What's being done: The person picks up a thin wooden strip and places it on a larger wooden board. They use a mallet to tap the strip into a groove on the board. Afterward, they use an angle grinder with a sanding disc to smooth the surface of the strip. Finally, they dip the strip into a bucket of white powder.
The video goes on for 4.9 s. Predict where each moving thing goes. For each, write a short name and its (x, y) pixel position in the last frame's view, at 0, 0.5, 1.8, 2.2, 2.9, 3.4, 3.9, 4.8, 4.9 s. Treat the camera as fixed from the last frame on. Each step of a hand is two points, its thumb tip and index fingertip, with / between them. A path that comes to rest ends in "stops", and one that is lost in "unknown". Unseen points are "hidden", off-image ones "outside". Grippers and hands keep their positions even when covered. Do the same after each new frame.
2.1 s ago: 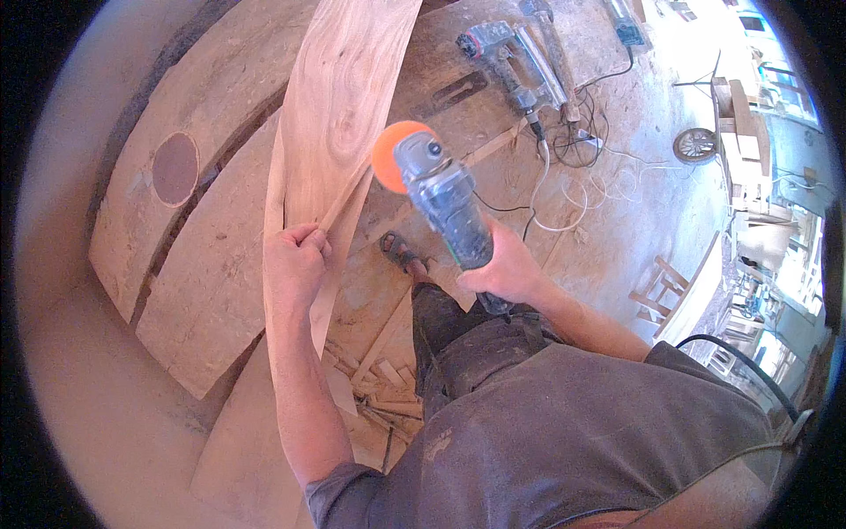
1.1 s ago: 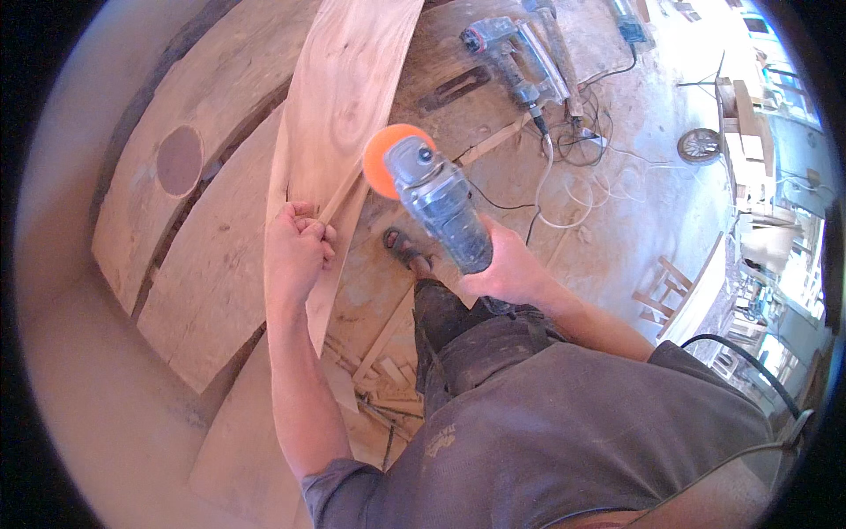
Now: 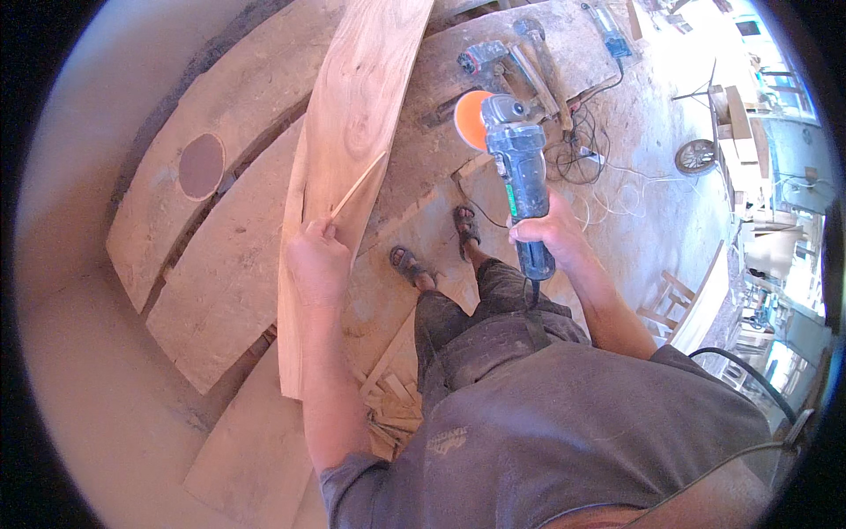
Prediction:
angle grinder with orange sanding disc: (518, 165) (536, 164) (497, 173) (468, 205) (465, 218) (492, 203) (497, 202) (504, 199) (504, 197)
thin wooden strip: (352, 192) (325, 227) (360, 211) (365, 207) (362, 203) (358, 202) (325, 236) (317, 241) (314, 238)
left hand: (326, 228)/(328, 223) (316, 263)/(316, 259) (338, 246)/(338, 235) (347, 238)/(347, 230) (338, 227)/(340, 224) (333, 235)/(329, 233) (328, 272)/(325, 265) (319, 280)/(317, 275) (319, 279)/(314, 274)
right hand: (516, 231)/(515, 202) (528, 234)/(527, 211) (527, 237)/(516, 201) (504, 266)/(497, 228) (494, 285)/(488, 239) (510, 272)/(504, 228) (515, 272)/(512, 228) (524, 265)/(515, 224) (524, 263)/(516, 224)

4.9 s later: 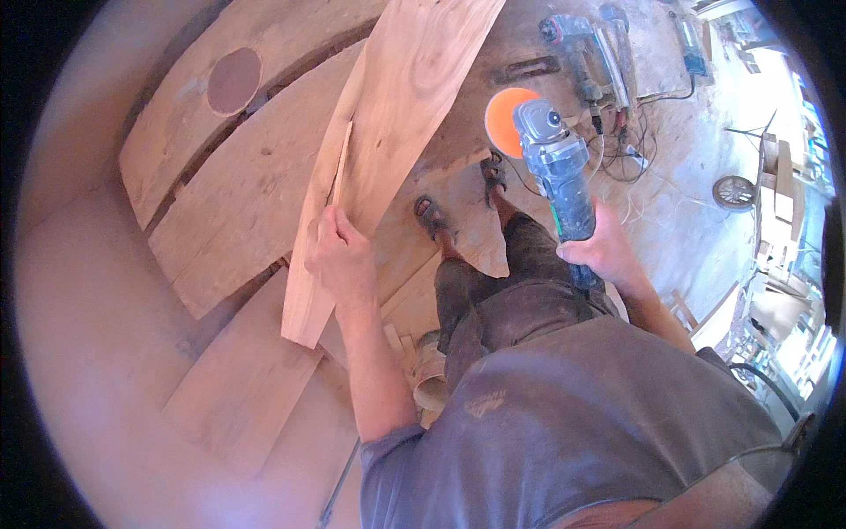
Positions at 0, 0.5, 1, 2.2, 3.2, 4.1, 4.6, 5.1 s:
thin wooden strip: (340, 169) (338, 169) (362, 164) (351, 155) (343, 149) (344, 156) (346, 149) (412, 139)
left hand: (337, 215)/(332, 208) (333, 209)/(327, 205) (373, 204)/(363, 205) (334, 184)/(333, 178) (340, 162)/(333, 161) (341, 188)/(333, 185) (333, 180)/(329, 182) (384, 164)/(381, 164)

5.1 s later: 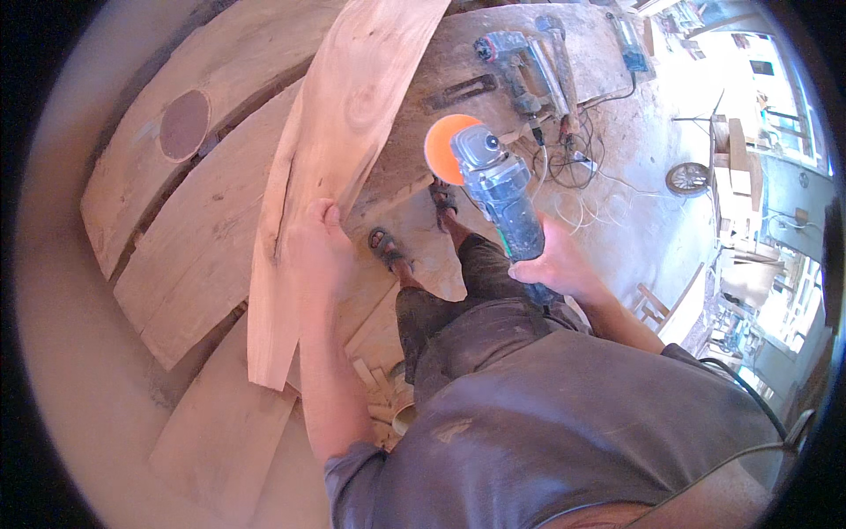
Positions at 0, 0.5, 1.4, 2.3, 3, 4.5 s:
angle grinder with orange sanding disc: (500, 193) (452, 196) (420, 203) (442, 175) (442, 186) (432, 199)
thin wooden strip: (354, 183) (350, 183) (339, 199) (348, 185) (359, 158) (347, 167)
left hand: (329, 211)/(327, 211) (323, 214)/(320, 214) (326, 222)/(325, 223) (320, 222)/(319, 221) (334, 172)/(331, 175) (319, 184)/(315, 193)
right hand: (514, 270)/(508, 222) (482, 267)/(478, 221) (452, 270)/(451, 225) (462, 246)/(466, 205) (460, 253)/(466, 215) (450, 263)/(453, 223)

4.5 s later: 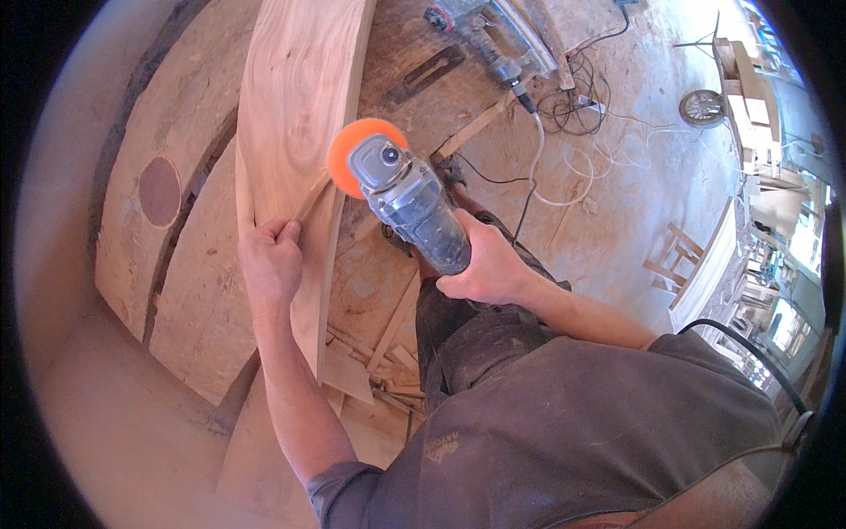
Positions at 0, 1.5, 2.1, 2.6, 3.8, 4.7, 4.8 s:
angle grinder with orange sanding disc: (411, 209) (487, 143) (493, 137) (486, 132) (417, 183) (435, 163) (437, 161)
thin wooden strip: (315, 196) (309, 195) (310, 191) (329, 170) (321, 176) (331, 168) (331, 167)
left hand: (290, 224)/(290, 231) (267, 210)/(269, 202) (352, 218)/(376, 218) (338, 213)/(351, 231) (305, 196)/(308, 217) stops
right hand: (443, 278)/(441, 228) (484, 228)/(488, 189) (498, 220)/(493, 174) (505, 221)/(495, 176) (452, 256)/(448, 206) (458, 244)/(461, 197) (458, 245)/(461, 198)

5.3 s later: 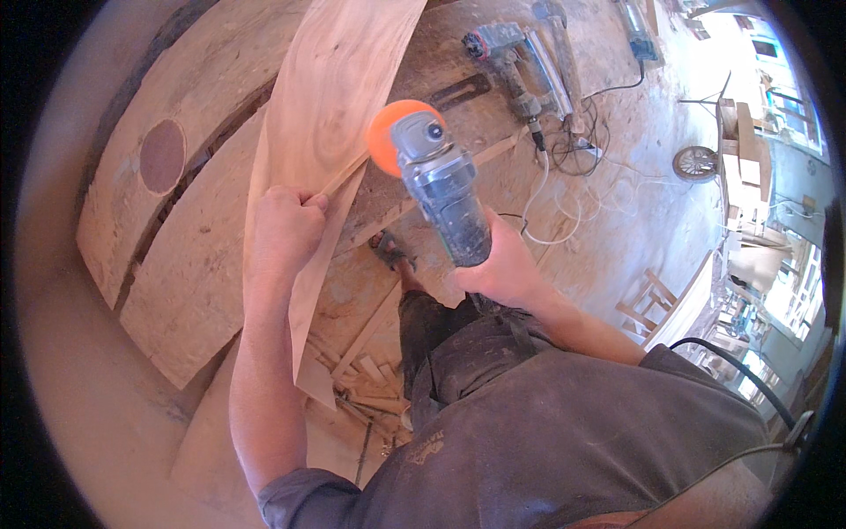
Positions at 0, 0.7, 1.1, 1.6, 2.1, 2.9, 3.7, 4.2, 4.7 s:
angle grinder with orange sanding disc: (442, 186) (451, 177) (457, 185) (406, 229) (393, 233) (411, 226) (483, 173) (544, 152) (562, 118)
thin wooden strip: (345, 175) (347, 172) (346, 168) (317, 206) (315, 215) (318, 206) (333, 189) (319, 189) (298, 194)
left hand: (318, 198)/(314, 209) (317, 200)/(310, 217) (313, 203)/(311, 221) (295, 230)/(302, 249) (292, 230)/(299, 245) (296, 227)/(300, 244) (297, 231)/(303, 246) (280, 218)/(284, 236) (270, 239)/(281, 254)
right hand: (452, 269)/(461, 225) (462, 262)/(470, 217) (468, 270)/(474, 227) (443, 302)/(445, 253) (433, 307)/(435, 262) (445, 301)/(445, 255) (483, 254)/(490, 215) (531, 232)/(534, 199) (561, 198)/(554, 164)

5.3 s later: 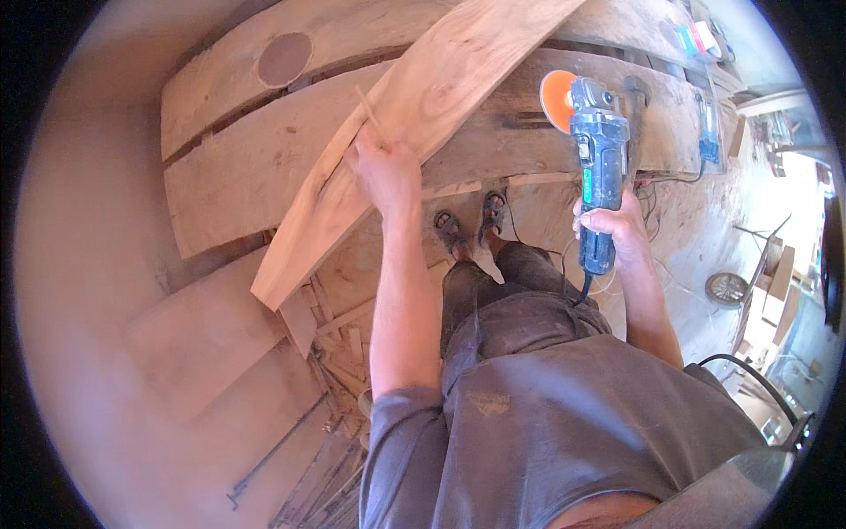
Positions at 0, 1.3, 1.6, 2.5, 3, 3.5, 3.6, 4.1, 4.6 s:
angle grinder with orange sanding disc: (599, 152) (662, 169) (680, 154) (653, 124) stops
thin wooden strip: (371, 116) (663, 187) (639, 153) (513, 142) (370, 174) (324, 186) stops
left hand: (392, 133)/(379, 136) (651, 196)/(654, 185) (646, 170)/(650, 165) (522, 138)/(525, 137) (377, 165)/(377, 160) (328, 181)/(335, 175) (326, 193)/(333, 187) (301, 221)/(299, 214) (302, 215)/(296, 211)
right hand: (587, 217)/(586, 197) (641, 209)/(632, 191) (665, 184)/(664, 166) (652, 157)/(662, 128) (455, 139)/(449, 125) (349, 151)/(353, 147) (349, 151)/(353, 149) (344, 151)/(342, 145) (345, 149)/(337, 149)

